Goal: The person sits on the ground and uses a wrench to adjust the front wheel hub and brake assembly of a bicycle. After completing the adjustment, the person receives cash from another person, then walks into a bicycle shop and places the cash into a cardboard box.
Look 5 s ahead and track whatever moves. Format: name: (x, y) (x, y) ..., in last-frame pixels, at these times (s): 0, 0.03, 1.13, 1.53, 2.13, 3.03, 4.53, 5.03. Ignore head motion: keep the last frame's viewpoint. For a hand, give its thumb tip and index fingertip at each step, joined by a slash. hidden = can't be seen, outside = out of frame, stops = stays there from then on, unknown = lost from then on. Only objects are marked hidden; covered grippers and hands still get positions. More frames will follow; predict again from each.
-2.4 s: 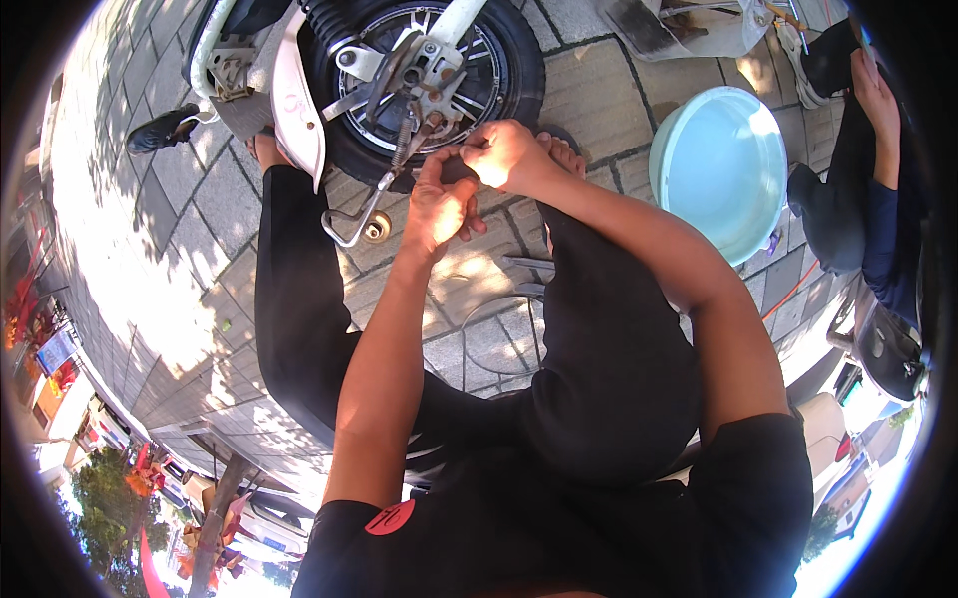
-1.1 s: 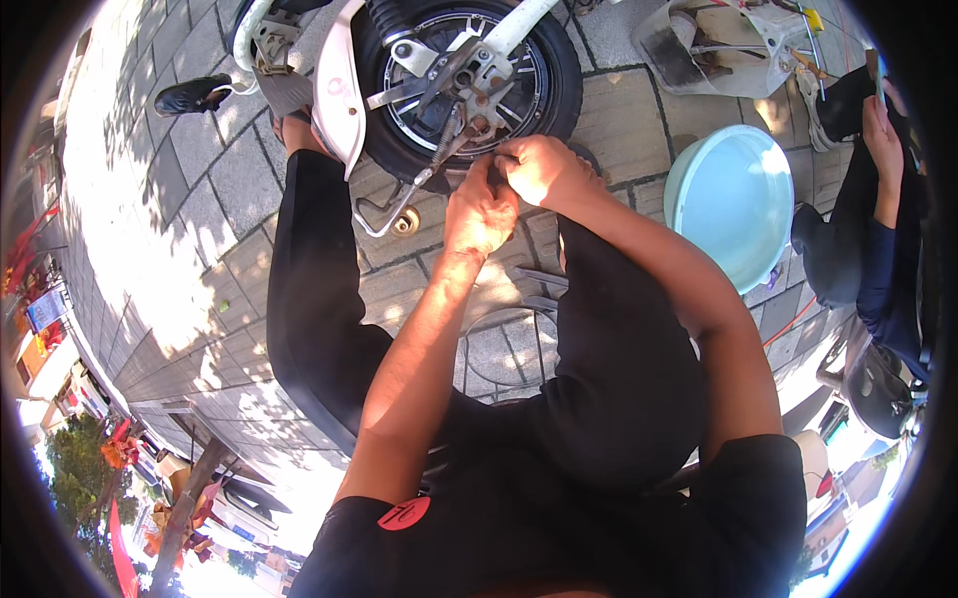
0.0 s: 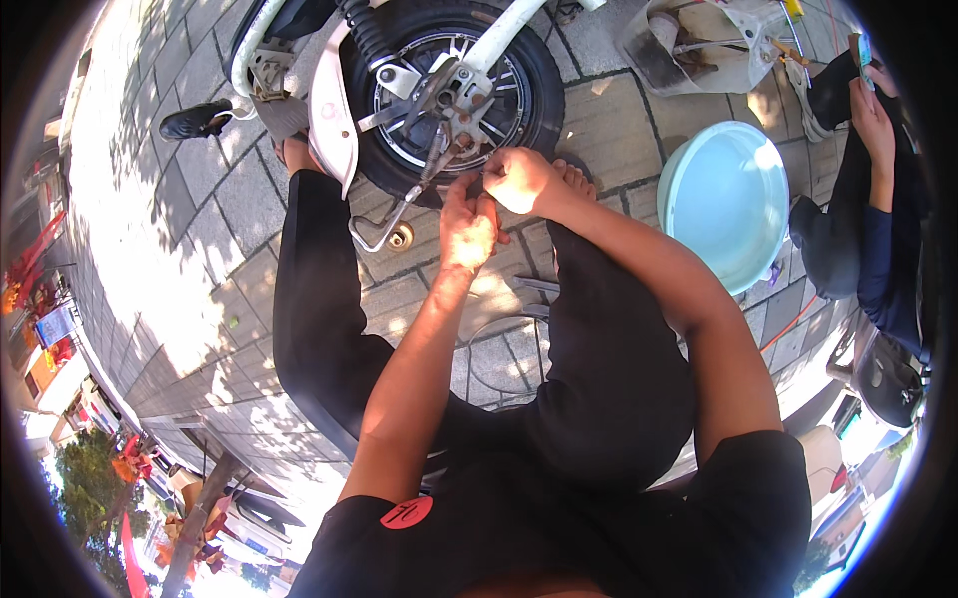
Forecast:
left hand: (489, 197)/(477, 180) (490, 198)/(478, 179) (468, 176)/(452, 174) (475, 188)/(459, 171) (453, 193)/(449, 191) (457, 195)/(447, 187) (395, 178)/(418, 176) (432, 182)/(430, 179)
right hand: (487, 179)/(488, 179) (486, 179)/(487, 178) (587, 158)/(589, 162) (534, 164)/(557, 185) (512, 175)/(531, 204) (491, 186)/(524, 216) (551, 194)/(558, 192) (540, 175)/(547, 170)

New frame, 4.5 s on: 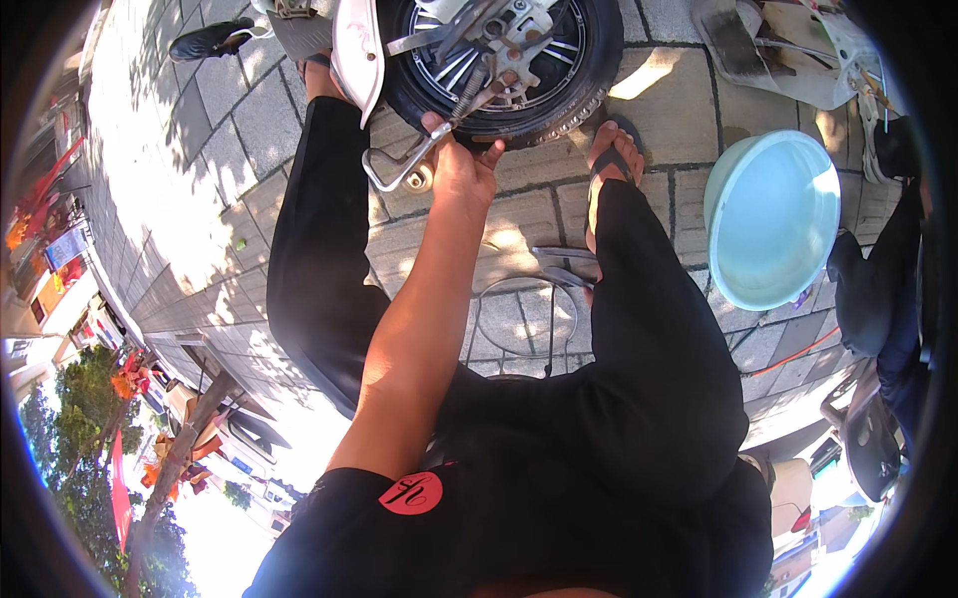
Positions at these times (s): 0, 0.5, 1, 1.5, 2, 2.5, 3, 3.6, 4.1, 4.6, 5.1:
black scooter wheel with tire: (497, 39) (495, 36) (501, 34) (521, 22) (522, 21) (529, 22) (526, 30) (512, 25) (513, 27) (524, 23) (527, 22)
long flat metal tire lever: hidden hidden hidden (831, 403) (651, 264) (635, 202) (609, 202) (695, 260) (601, 249) (637, 278) (620, 236)
left hand: (425, 112)/(452, 112) (467, 120)/(464, 117) (493, 126)/(480, 116) (513, 108)/(510, 104) (521, 108)/(520, 104) (520, 109)/(500, 105) (546, 131)/(542, 128) (503, 116)/(489, 113) (508, 117)/(508, 112) (497, 110)/(487, 103) (501, 113)/(475, 106)
right hand: (594, 155)/(602, 155) (585, 133)/(593, 129) (641, 272)/(646, 261) (816, 426)/(844, 375) (606, 209)/(612, 181) (598, 179)/(608, 158) (567, 180)/(573, 161) (662, 252)/(662, 233) (606, 264)/(610, 231) (639, 336)/(662, 301) (645, 301)/(670, 253)

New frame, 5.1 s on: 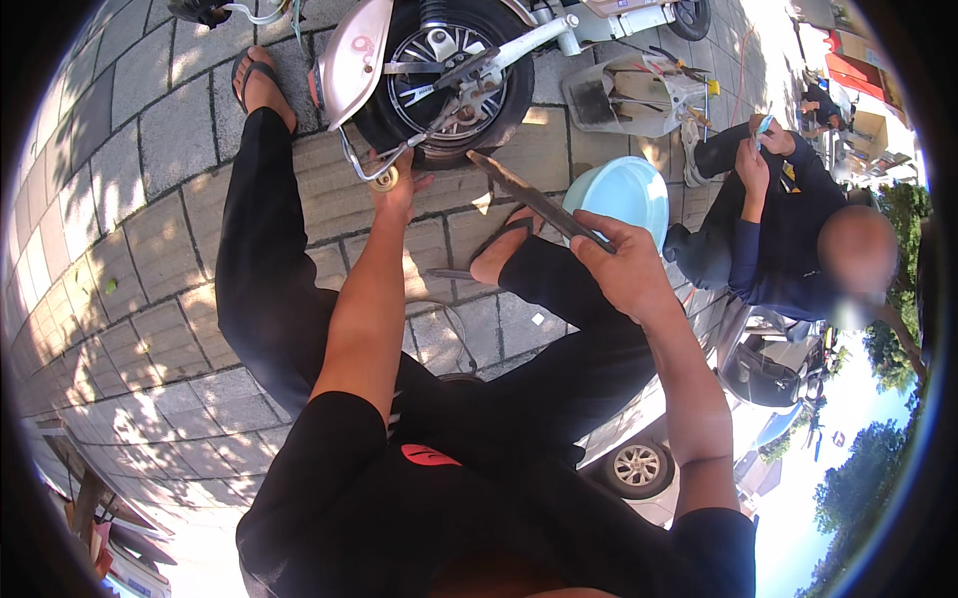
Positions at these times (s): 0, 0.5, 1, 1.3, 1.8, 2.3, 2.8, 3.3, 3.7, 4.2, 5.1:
long flat metal tire lever: (551, 211) (528, 193) (509, 214) (542, 220) (530, 210) (517, 206) (477, 216) (558, 198) (581, 148) (575, 107) (492, 291)
left hand: (412, 150)/(377, 147) (407, 144)/(376, 142) (410, 151)/(406, 154) (394, 147)/(386, 149) (389, 143)/(375, 147) (381, 144)/(377, 143) (364, 146)/(378, 143) (404, 137)/(404, 140) (442, 143)/(425, 162) (459, 148)/(438, 169) (380, 151)/(403, 135)
right hand: (580, 242)/(580, 219) (540, 210)/(534, 194) (541, 251)/(542, 228) (568, 247)/(569, 228) (561, 243)/(555, 230) (532, 223)/(535, 213) (506, 245)/(503, 227) (601, 231)/(599, 203) (608, 147)/(604, 138) (605, 65)/(601, 93) (500, 308)/(484, 283)

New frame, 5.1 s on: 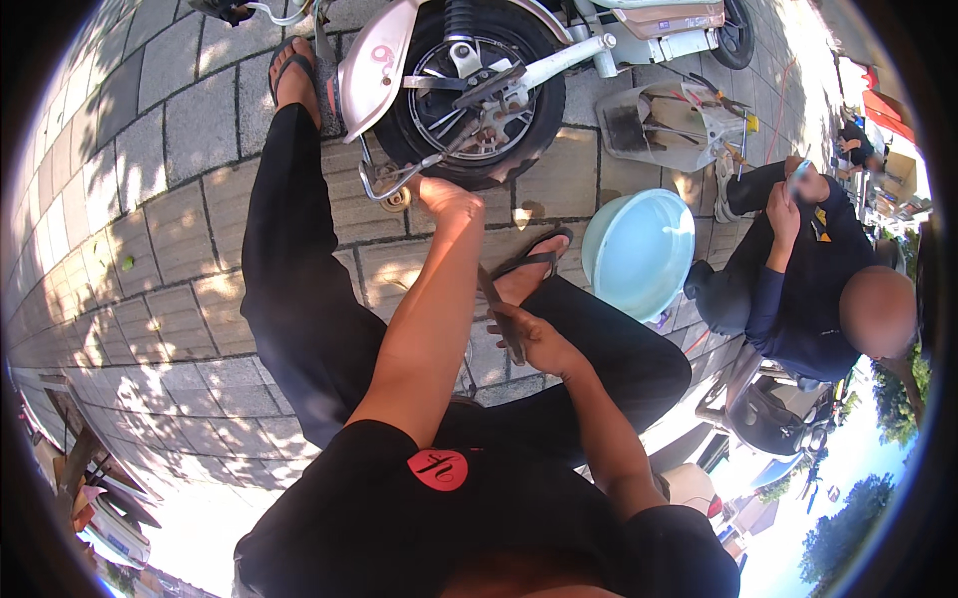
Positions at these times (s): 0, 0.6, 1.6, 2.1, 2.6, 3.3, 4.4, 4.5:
long flat metal tire lever: (501, 317) (502, 330) (490, 331) (495, 335) (526, 301) (538, 248) (535, 127) (533, 130)
left hand: (402, 163)/(428, 147) (388, 180)/(418, 190) (354, 149)/(371, 151) (362, 167)/(376, 169) (364, 155)/(370, 150) (402, 138)/(398, 149) (446, 166)/(442, 163) (446, 167)/(443, 162)
right hand: (507, 336)/(494, 308) (508, 353)/(498, 339) (493, 352)/(493, 332) (485, 347)/(492, 355) (531, 330)/(522, 337) (557, 264)/(546, 264) (567, 119)/(589, 103) (567, 121)/(592, 107)

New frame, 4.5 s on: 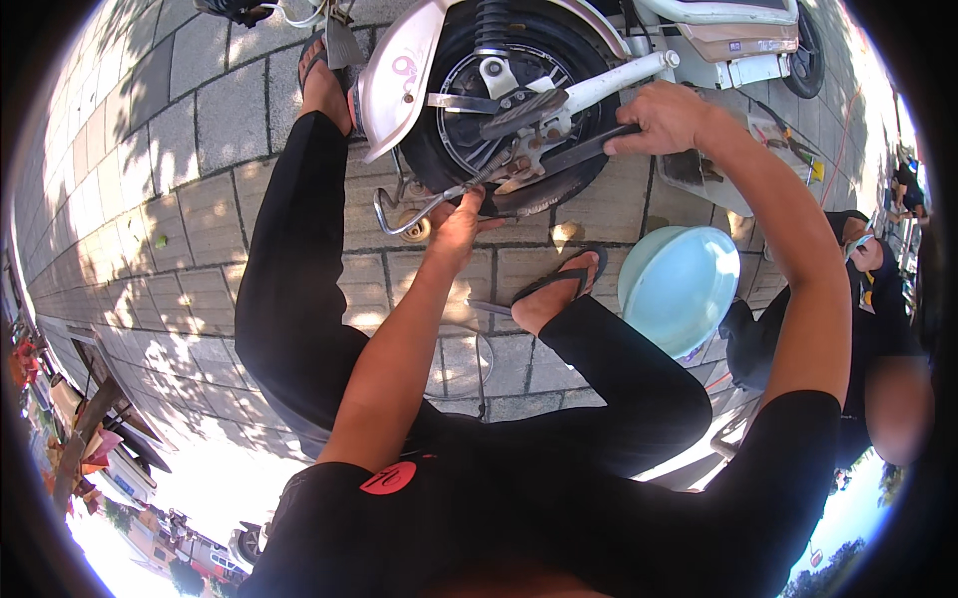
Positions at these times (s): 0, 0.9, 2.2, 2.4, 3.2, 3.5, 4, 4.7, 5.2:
long flat metal tire lever: (576, 154) (553, 283) (584, 173) (573, 167) (567, 161) (567, 154) (568, 207) (511, 260) (594, 206)
left hand: (479, 184)/(478, 176) (485, 182)/(461, 169) (413, 146)/(417, 151) (409, 148)/(417, 152) (402, 157)/(418, 155) (404, 150)/(415, 150) (403, 155)/(414, 153) (451, 175)/(462, 179) (408, 136)/(431, 154)
right hand: (614, 149)/(645, 133) (566, 334)/(583, 314) (635, 176)/(659, 170) (620, 162)/(655, 156) (609, 154)/(641, 140) (604, 148)/(634, 134) (622, 235)/(636, 211) (518, 316)/(535, 298) (647, 226)/(660, 221)

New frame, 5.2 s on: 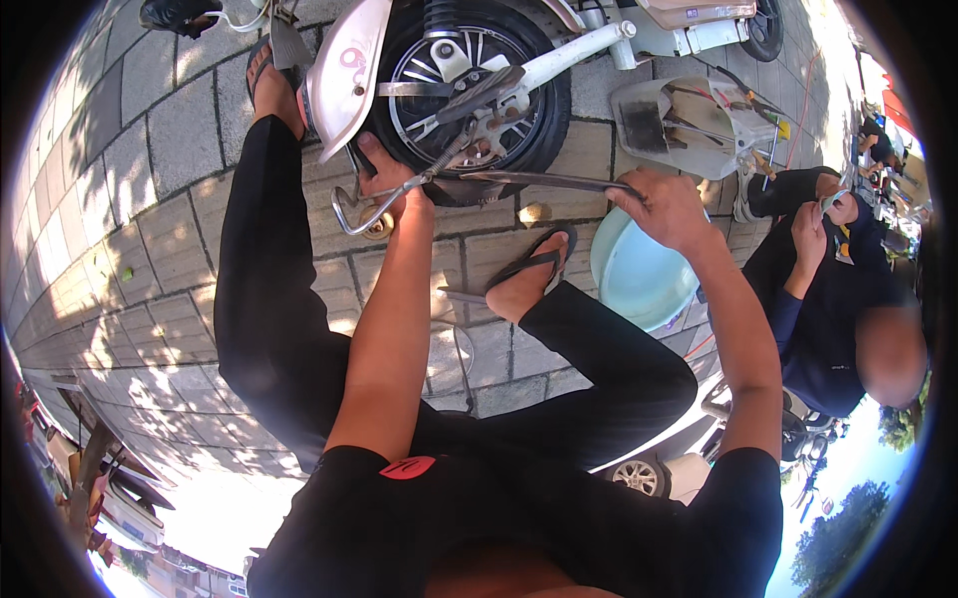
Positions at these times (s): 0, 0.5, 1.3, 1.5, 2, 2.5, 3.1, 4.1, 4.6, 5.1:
long flat metal tire lever: (557, 181) (539, 147) (554, 197) (518, 258) (533, 306) (542, 257) (560, 216) (550, 228) (555, 221) (542, 216)
left hand: (359, 134)/(384, 150) (355, 143)/(379, 145) (356, 147)/(379, 147) (371, 134)/(386, 140) (454, 165)/(425, 155) (455, 183)/(429, 166) (411, 169)/(408, 155) (429, 172)/(429, 164) (418, 164)/(413, 154) (432, 173)/(437, 166)
right hand: (614, 194)/(626, 188) (586, 136)/(623, 126) (616, 225)/(623, 196) (555, 329)/(563, 300) (521, 353)/(511, 351) (553, 234)/(540, 241) (552, 214)/(536, 225) (557, 211)/(544, 226) (552, 212)/(540, 227) (539, 221)/(521, 237)

